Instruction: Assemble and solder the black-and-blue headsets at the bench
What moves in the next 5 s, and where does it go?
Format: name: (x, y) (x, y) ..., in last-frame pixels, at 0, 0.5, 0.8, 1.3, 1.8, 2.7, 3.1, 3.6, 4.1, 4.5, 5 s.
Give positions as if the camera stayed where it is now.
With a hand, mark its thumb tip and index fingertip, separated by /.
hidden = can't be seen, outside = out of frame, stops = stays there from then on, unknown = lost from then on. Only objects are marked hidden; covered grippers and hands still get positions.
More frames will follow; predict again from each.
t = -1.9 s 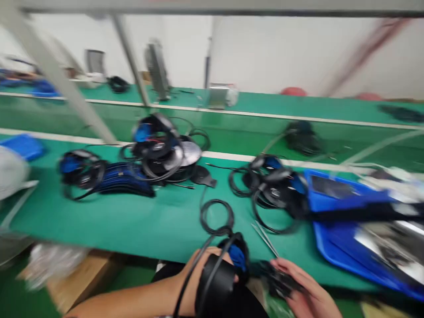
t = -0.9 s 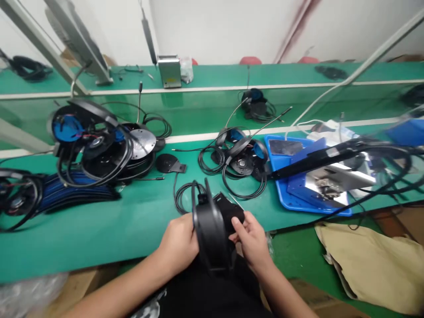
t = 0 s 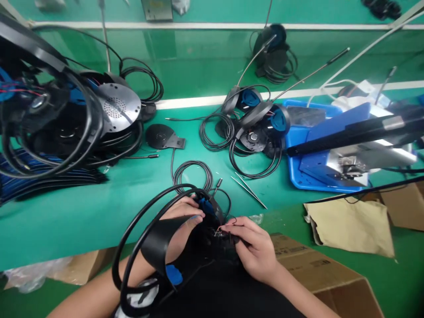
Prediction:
black-and-blue headset: (180, 237) (204, 245) (207, 238) (200, 239) (209, 242) (217, 241) (220, 245) (224, 245) (246, 246) (262, 241) (267, 240)
black earcup cover plate: (224, 243) (232, 232) (232, 214) (234, 250) (240, 243) (237, 235) (227, 230) (229, 229) hidden hidden hidden
left hand: (199, 215)/(204, 220) (207, 216)/(213, 216) (211, 208)/(211, 209) (213, 206)/(212, 210) (232, 240)/(230, 244) (216, 225)/(223, 226) (211, 230)/(222, 223) (219, 226)/(227, 220) (218, 222)/(232, 225) (227, 226)/(232, 226) (236, 229)/(243, 228)
right hand: (233, 236)/(223, 232) (236, 234)/(228, 230) (234, 221)/(240, 232) (250, 233)/(235, 235) (248, 229)/(236, 232) (245, 229)/(236, 230) (241, 228)/(232, 227) (242, 229)/(232, 228) (261, 217)/(255, 205) (252, 195)/(252, 194) (253, 194)/(263, 202)

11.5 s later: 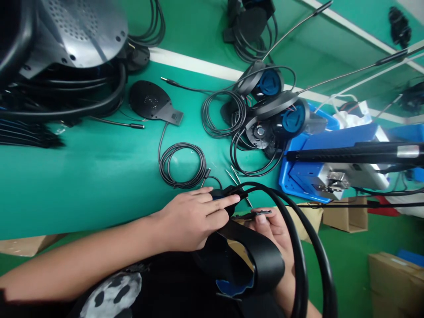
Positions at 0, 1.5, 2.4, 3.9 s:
black-and-blue headset: (250, 243) (234, 237) (214, 233) (210, 234)
black earcup cover plate: hidden (252, 202) (230, 198) hidden
left hand: (208, 219)/(218, 221) (216, 215)/(225, 224) (223, 206)/(233, 201) (229, 224)/(250, 214)

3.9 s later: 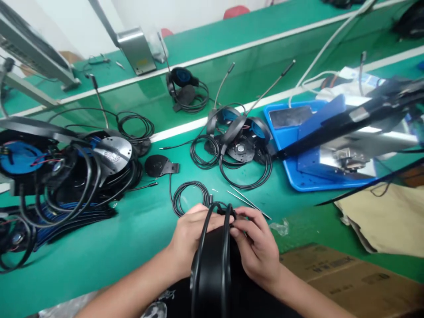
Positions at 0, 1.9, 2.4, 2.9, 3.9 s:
black-and-blue headset: (213, 252) (193, 233) (196, 233) (196, 235) (205, 245)
black-and-blue headset with microphone: (184, 89) (151, 30) (203, 68) (257, 107) (223, 143)
left hand: (226, 239)/(237, 224) (203, 223)/(208, 209) (204, 219)/(209, 208) (205, 217)/(210, 208) (211, 219)/(211, 212)
right hand: (236, 231)/(230, 230) (201, 64)/(199, 77) unknown

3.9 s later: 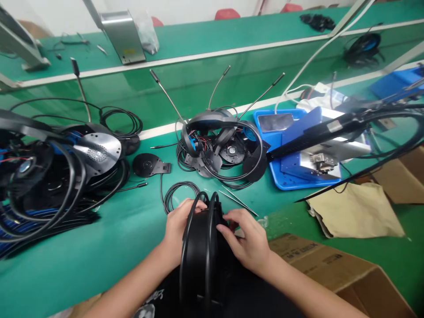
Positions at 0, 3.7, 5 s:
black-and-blue headset: (201, 246) (239, 230) (233, 242)
left hand: (206, 219)/(206, 212) (227, 218)/(228, 211) (233, 211)/(232, 217)
right hand: (222, 229)/(223, 224) (236, 217)/(233, 199) (221, 192)/(226, 196)

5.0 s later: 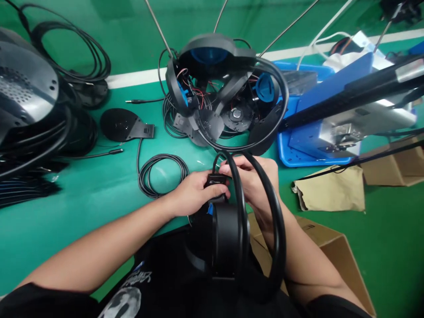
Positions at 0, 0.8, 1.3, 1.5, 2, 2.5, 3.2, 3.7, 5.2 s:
black-and-blue headset: (229, 225) (235, 223) (235, 225) (234, 223) (233, 222) (231, 227) (233, 226) (229, 229) (257, 228)
left hand: (230, 189)/(228, 195) (227, 189)/(227, 197) (228, 190)/(227, 200) (229, 189)/(225, 196) (229, 190)/(229, 199) (230, 194)/(228, 200) (230, 192)/(227, 196) (234, 194)/(231, 200) (287, 204)/(275, 193)
right hand: (219, 165)/(224, 170) (221, 166)/(225, 171) (210, 169)/(218, 170) (211, 163)/(220, 167) (225, 174)/(222, 165) (224, 173)/(226, 172) (213, 167)/(218, 172) (234, 179)/(229, 170) (327, 174)/(322, 164)

